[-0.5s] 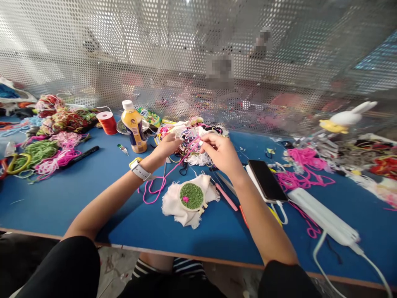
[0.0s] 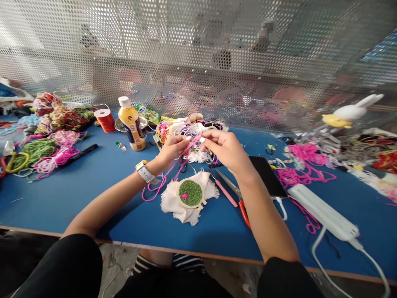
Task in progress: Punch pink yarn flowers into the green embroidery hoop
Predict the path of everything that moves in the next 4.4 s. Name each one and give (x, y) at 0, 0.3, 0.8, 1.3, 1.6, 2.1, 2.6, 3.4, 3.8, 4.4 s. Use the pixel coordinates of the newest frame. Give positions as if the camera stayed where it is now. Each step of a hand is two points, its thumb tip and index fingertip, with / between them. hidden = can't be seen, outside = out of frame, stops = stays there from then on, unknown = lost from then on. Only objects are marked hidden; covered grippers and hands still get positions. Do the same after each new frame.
pink yarn strand: (155, 187) (156, 188) (156, 184) (153, 180) (153, 180) hidden hidden (166, 130) (156, 121) (100, 190)
thin wire threader: hidden hidden hidden hidden hidden hidden (222, 164) (192, 168) (195, 168) (89, 169)
left hand: (192, 138)/(192, 145) (205, 149)/(208, 148) (191, 132)/(187, 146) (182, 124)/(180, 134) (180, 122)/(179, 132) unknown
right hand: (200, 140)/(198, 140) (201, 144)/(199, 148) (197, 143)/(197, 145) (180, 154)/(180, 159) (176, 158)/(177, 165) (209, 150)/(203, 155) (214, 149)/(216, 154) (207, 165)/(203, 159) (227, 196)/(225, 193) (220, 187)/(222, 188)

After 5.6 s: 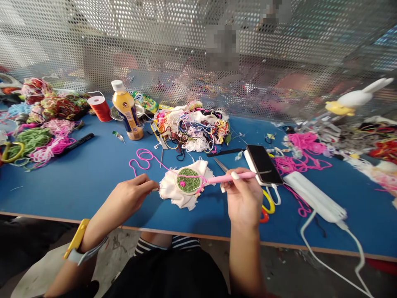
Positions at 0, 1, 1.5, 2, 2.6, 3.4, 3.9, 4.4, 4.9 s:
pink punch needle: (231, 177) (232, 179) (222, 178) (215, 180) (213, 183) (207, 184) (207, 184) (190, 191) (174, 187)
pink yarn strand: (148, 158) (148, 159) (148, 158) (149, 158) (149, 158) (152, 159) (154, 163) stops
thin wire threader: hidden (263, 171) (253, 168) (243, 174) (241, 178) (236, 178) (234, 178) (226, 178) (219, 179)
left hand: (149, 186)/(158, 189) (150, 187)/(158, 190) (156, 186)/(164, 190) (164, 192)/(175, 190) (172, 193)/(179, 195) (166, 190)/(175, 192) (165, 191)/(172, 191) (176, 196)/(182, 188) (164, 191)/(168, 187)
right hand: (232, 174)/(234, 174) (232, 175)/(234, 176) (221, 175)/(223, 175) (215, 177)/(216, 178) (211, 179)/(214, 182) (207, 181)/(210, 182) (204, 182)/(206, 183) (194, 187)/(192, 182) (227, 175)/(226, 180)

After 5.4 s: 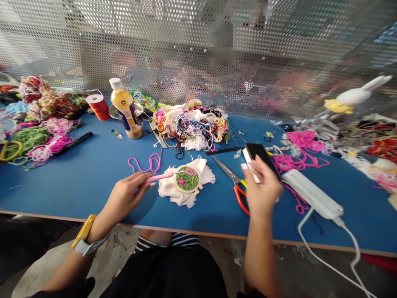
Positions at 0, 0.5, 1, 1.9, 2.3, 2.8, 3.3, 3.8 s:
pink punch needle: (158, 177) (165, 184) (159, 180) (159, 181) (148, 175) (190, 159) (229, 80) (195, 124)
pink yarn strand: (151, 164) (149, 167) (148, 169) (148, 168) (144, 169) (145, 183) (164, 148) (152, 148)
left hand: (149, 182)/(153, 176) (155, 186)/(159, 182) (149, 184)/(153, 180) (148, 183)/(152, 180) (137, 180)/(141, 176) (179, 158)/(177, 156) (190, 109)/(192, 73) (186, 116)/(193, 99)
right hand: (251, 167)/(258, 160) (209, 175)/(208, 178) (220, 176)/(217, 177) (234, 171)/(234, 180) (271, 170)/(270, 165) (194, 166)/(186, 166) (225, 89)/(220, 99) (196, 114)/(199, 125)

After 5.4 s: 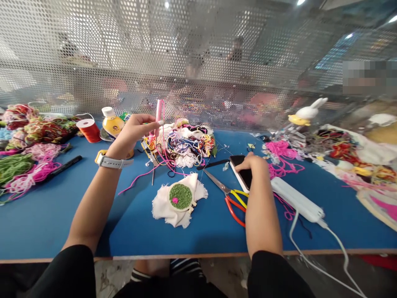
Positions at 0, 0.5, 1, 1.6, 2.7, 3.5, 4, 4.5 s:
pink punch needle: (159, 113) (180, 129) (187, 140) (190, 148) (191, 152) (192, 152) (190, 150) (182, 139)
pink yarn strand: (152, 170) (164, 170) (169, 171) (179, 173) (212, 140) (215, 144) (218, 145) (159, 172)
left hand: (162, 125)/(159, 129) (178, 139)/(174, 144) (186, 150)/(181, 149) (194, 161)/(187, 160) (195, 165)/(183, 161) (195, 165)/(182, 162) (193, 163)/(182, 161) (186, 150)/(177, 153)
right hand: (233, 171)/(243, 160) (188, 112)/(172, 128) (191, 115)/(184, 123) (216, 109)/(207, 118) (239, 120)/(231, 122) (244, 131)/(237, 131) (251, 132)/(240, 137) unknown

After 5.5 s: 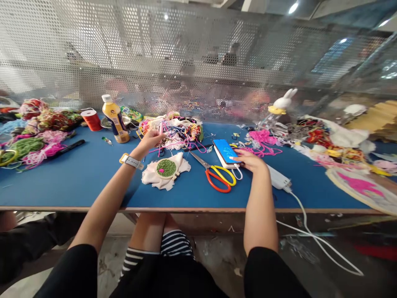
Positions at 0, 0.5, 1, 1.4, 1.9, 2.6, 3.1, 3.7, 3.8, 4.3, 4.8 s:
pink punch needle: (161, 130) (159, 136) (152, 132) (174, 148) (178, 141) (187, 138) (170, 144) (165, 155) (166, 154) (168, 153) (173, 148)
pink yarn strand: (163, 147) (169, 150) (168, 150) (156, 154) (139, 160) (136, 159) (134, 163) (165, 143) (165, 144) (167, 141) (171, 137)
left hand: (168, 135)/(160, 141) (169, 141)/(165, 145) (164, 136)/(158, 129) (171, 147)/(171, 147) (176, 151)/(172, 150) (172, 152)/(169, 158) (169, 137)/(171, 133) (164, 134)/(160, 133) (165, 135)/(164, 135) (167, 137)/(167, 135) (168, 140)/(168, 131)
right hand: (230, 160)/(232, 151) (170, 148)/(174, 151) (171, 152)/(175, 153) (174, 148)/(175, 150) (175, 136)/(173, 137) (191, 130)/(192, 127) (166, 146)/(164, 142) (163, 147)/(164, 144) (163, 147)/(164, 144) (166, 144)/(167, 142) (171, 142)/(170, 139)

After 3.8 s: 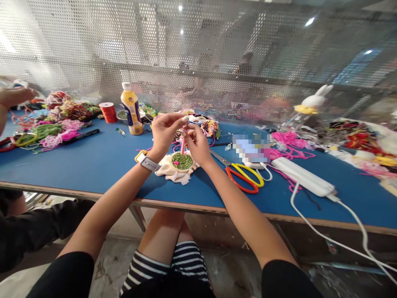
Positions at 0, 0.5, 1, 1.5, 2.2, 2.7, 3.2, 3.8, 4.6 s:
pink punch needle: (184, 142) (186, 141) (191, 136) (192, 136) (192, 135) (186, 141) (186, 142) (186, 142) (196, 147)
pink yarn strand: (185, 129) (187, 127) (192, 122) (192, 124) (184, 142) (179, 146) (180, 147) (180, 147) (207, 139)
left hand: (186, 118)/(184, 118) (188, 121)/(188, 120) (189, 125)/(189, 115) (189, 128)/(188, 113) (192, 126)/(189, 113) (185, 117)/(181, 106) (190, 127)/(186, 121) (195, 127)/(186, 124) (195, 145)/(198, 137)
right hand: (182, 132)/(183, 131) (185, 130)/(186, 129) (191, 129)/(189, 127) (191, 130)/(188, 128) (192, 129)/(189, 127) (184, 135)/(181, 135) (186, 132)/(186, 133) (186, 132)/(186, 132) (196, 155)/(192, 150)

